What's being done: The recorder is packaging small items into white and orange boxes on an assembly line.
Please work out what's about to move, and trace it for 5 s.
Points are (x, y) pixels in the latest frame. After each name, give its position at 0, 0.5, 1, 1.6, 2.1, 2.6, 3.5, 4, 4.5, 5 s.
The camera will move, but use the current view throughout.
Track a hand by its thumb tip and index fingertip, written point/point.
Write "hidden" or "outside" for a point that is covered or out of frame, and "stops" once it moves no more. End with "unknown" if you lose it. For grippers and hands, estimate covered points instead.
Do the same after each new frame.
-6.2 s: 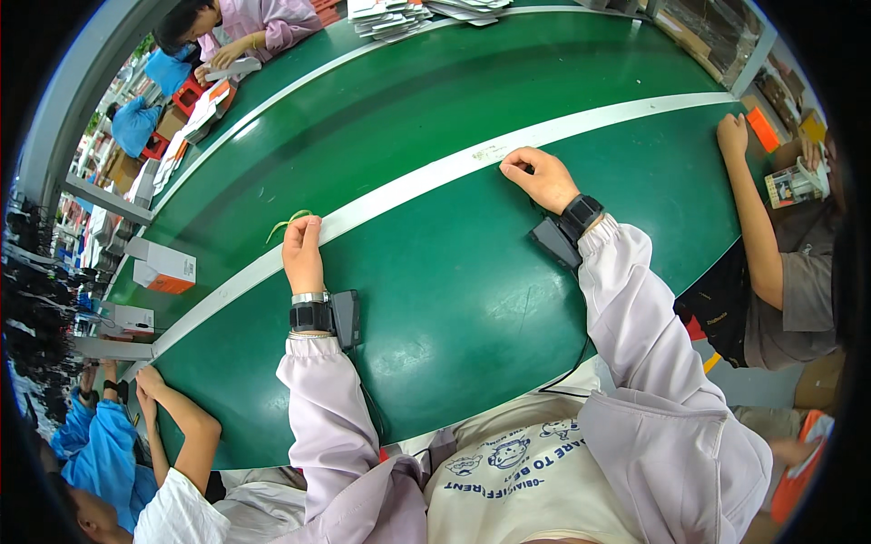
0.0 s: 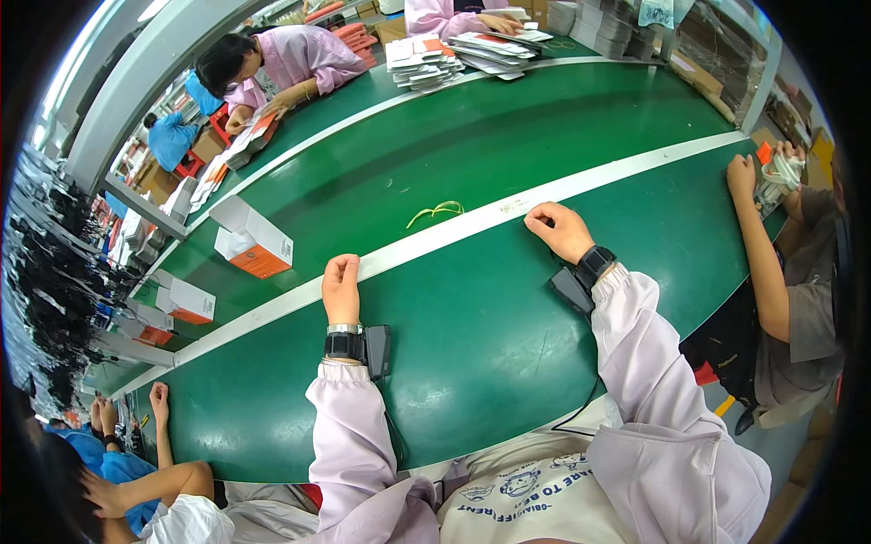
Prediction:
white and orange box: (256, 243) (256, 243) (256, 243) (273, 229) (278, 228) (418, 245) (475, 259) (471, 264) (470, 275) (459, 279)
left hand: (353, 259)/(355, 259) (353, 259)/(355, 260) (353, 259)/(356, 260) (308, 244)/(264, 262) (304, 240)/(259, 255) (425, 281)/(372, 258) (454, 268)/(437, 247) (470, 289)/(444, 262) (457, 285)/(440, 266) (438, 288)/(430, 267)
right hand: (529, 222)/(532, 221) (529, 223)/(532, 222) (530, 222)/(533, 222) (530, 226)/(533, 226) (528, 227)/(531, 226) (497, 255)/(497, 232) (485, 266)/(484, 235) (485, 285)/(479, 250) (484, 283)/(478, 259) (476, 299)/(475, 288)

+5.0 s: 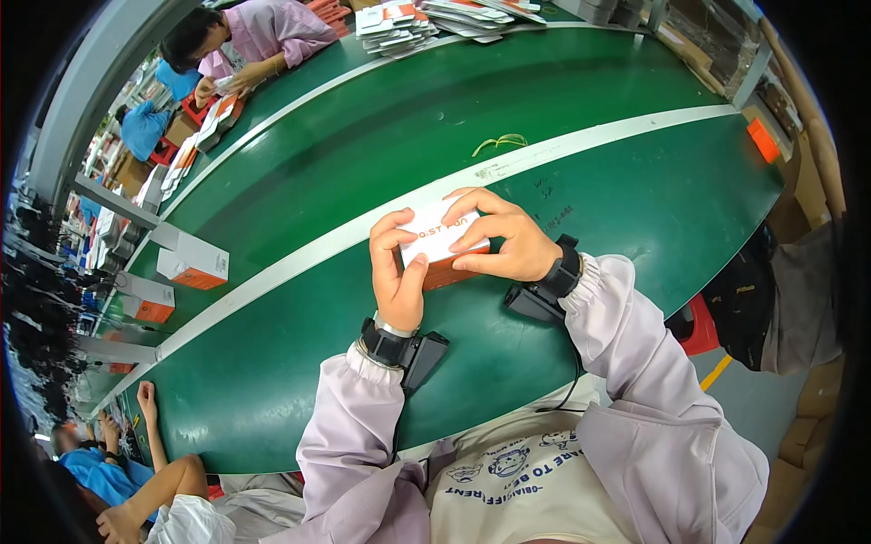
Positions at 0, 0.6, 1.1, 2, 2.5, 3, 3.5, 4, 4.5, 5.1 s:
white and orange box: (444, 242) (597, 136) (754, 158) stops
white and orange box: (193, 262) (191, 262) (196, 255) (376, 251) (396, 253) (401, 257) (409, 266) (445, 215) (585, 130) (585, 130)
left hand: (421, 253)/(410, 231) (225, 259)/(208, 277) (216, 255)/(188, 282) (372, 269)/(339, 233) (389, 271)/(388, 253) (397, 281)/(350, 236) (391, 282)/(374, 258) (357, 264)/(352, 256) (267, 249)/(272, 256) (277, 507)/(254, 483)
right hand: (463, 263)/(461, 251) (582, 138)/(590, 130) (489, 199)/(490, 198) (440, 269)/(437, 222) (437, 270)/(436, 248) (438, 276)/(446, 234) (437, 278)/(425, 256) (467, 228)/(476, 219) (532, 166)/(538, 156) (498, 197)/(496, 193)

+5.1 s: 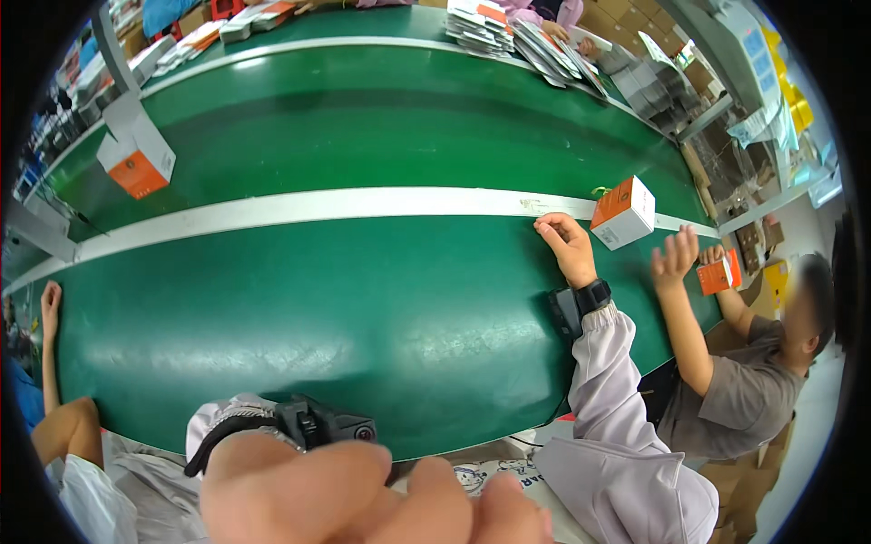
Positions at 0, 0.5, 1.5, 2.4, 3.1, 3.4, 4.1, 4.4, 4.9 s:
white and orange box: (137, 158) (137, 158) (137, 158) (137, 158) (171, 139) (244, 136) (523, 243) (529, 249) (539, 254)
left hand: (489, 522)/(481, 498) (525, 543)/(509, 537) outside (347, 255)/(323, 268) (203, 148)/(148, 166) (273, 165)/(217, 151) (462, 258)/(472, 227) (463, 257)/(469, 242) (476, 273)/(456, 214)
right hand: (539, 228)/(536, 223) (539, 231)/(537, 228) (539, 230)/(537, 227) (541, 233)/(538, 231) (539, 231)/(537, 233) (533, 233)/(531, 234) (508, 267)/(520, 217) (514, 262)/(524, 228) (507, 278)/(517, 246)

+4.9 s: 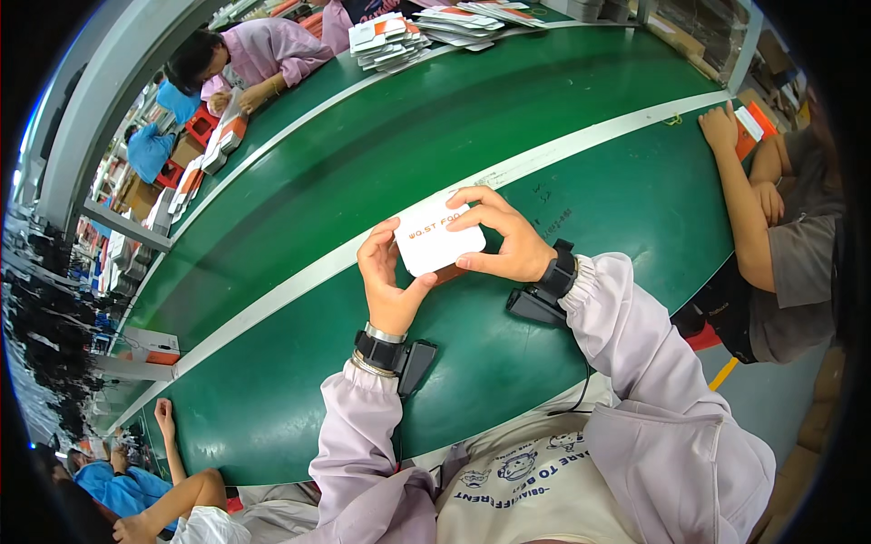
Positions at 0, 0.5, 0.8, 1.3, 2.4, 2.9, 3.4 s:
white and orange box: (440, 239) (440, 246) (441, 248) (596, 129) (677, 90) hidden hidden
left hand: (434, 270)/(390, 233) (421, 267)/(414, 248) (417, 268)/(415, 251) (306, 253)/(311, 250) unknown
right hand: (463, 261)/(455, 231) (460, 262)/(452, 244) (463, 272)/(460, 260) (588, 139)/(591, 127) (502, 207)/(503, 206) stops

